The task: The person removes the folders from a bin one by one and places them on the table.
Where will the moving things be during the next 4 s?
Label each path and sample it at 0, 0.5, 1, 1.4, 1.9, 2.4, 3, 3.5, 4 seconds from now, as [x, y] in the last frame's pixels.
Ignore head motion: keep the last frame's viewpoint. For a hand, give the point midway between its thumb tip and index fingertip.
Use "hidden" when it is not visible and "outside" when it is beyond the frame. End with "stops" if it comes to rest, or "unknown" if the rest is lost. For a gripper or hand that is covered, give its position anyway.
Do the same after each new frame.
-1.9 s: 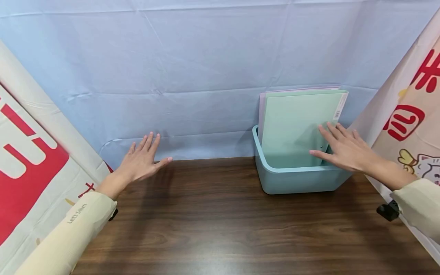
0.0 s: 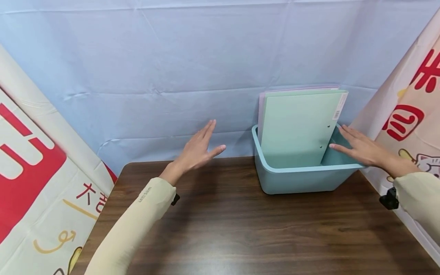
left hand: [225, 134] [240, 133] [252, 129] [263, 125] [272, 121] [275, 119] [274, 119] [279, 124] [283, 125]

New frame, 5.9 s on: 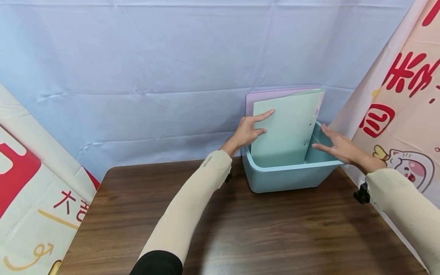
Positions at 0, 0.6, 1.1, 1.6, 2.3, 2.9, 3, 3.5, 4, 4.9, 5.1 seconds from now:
mint green folder: [283, 131] [284, 127] [282, 122] [280, 117] [277, 111] [273, 106] [271, 104] [266, 98] [259, 91] [244, 84] [236, 85]
left hand: [276, 122] [275, 119] [270, 116] [266, 113] [260, 109] [254, 105] [252, 104] [243, 100] [233, 96] [211, 92] [202, 93]

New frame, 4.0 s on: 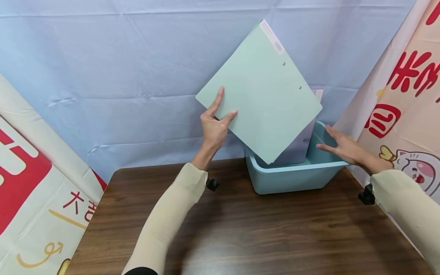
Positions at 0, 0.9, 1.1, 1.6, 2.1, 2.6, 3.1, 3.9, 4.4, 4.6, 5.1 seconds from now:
mint green folder: [261, 94] [245, 88] [237, 89] [210, 97] [189, 110] [173, 128] [164, 139] [155, 166] [153, 174] [153, 178] [151, 184]
left hand: [234, 99] [213, 97] [204, 98] [177, 106] [156, 117] [141, 127] [132, 131] [132, 142] [134, 148] [134, 150] [133, 153]

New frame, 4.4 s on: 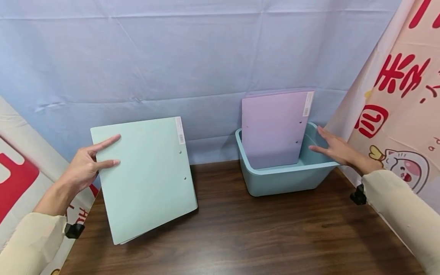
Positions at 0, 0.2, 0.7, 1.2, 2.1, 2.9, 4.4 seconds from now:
mint green folder: [145, 176] [145, 180] [143, 187] [139, 188] [132, 195] [127, 201] [125, 208]
left hand: [125, 150] [126, 152] [125, 156] [123, 158] [118, 163] [117, 168] [116, 179]

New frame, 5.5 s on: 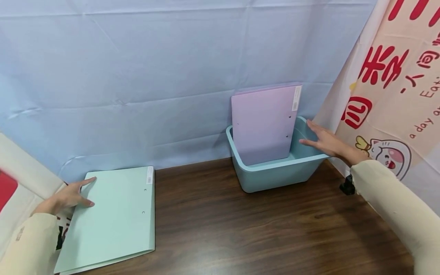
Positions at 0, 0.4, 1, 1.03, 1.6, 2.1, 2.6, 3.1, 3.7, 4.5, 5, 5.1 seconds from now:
left hand: [101, 190] [100, 189] [103, 185] [103, 184] [108, 179] [113, 178] [120, 173] [130, 168] [138, 165] [150, 160] [158, 158] [159, 158]

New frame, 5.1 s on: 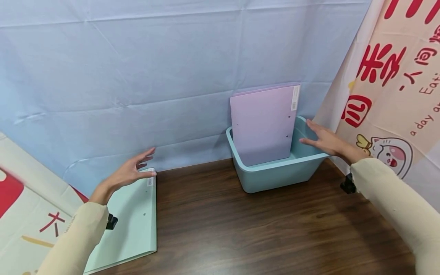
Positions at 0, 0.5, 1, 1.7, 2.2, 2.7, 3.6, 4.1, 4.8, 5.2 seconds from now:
left hand: [160, 162] [166, 159] [175, 155] [191, 149] [204, 143] [217, 138] [236, 127] [240, 122] [251, 120] [254, 120]

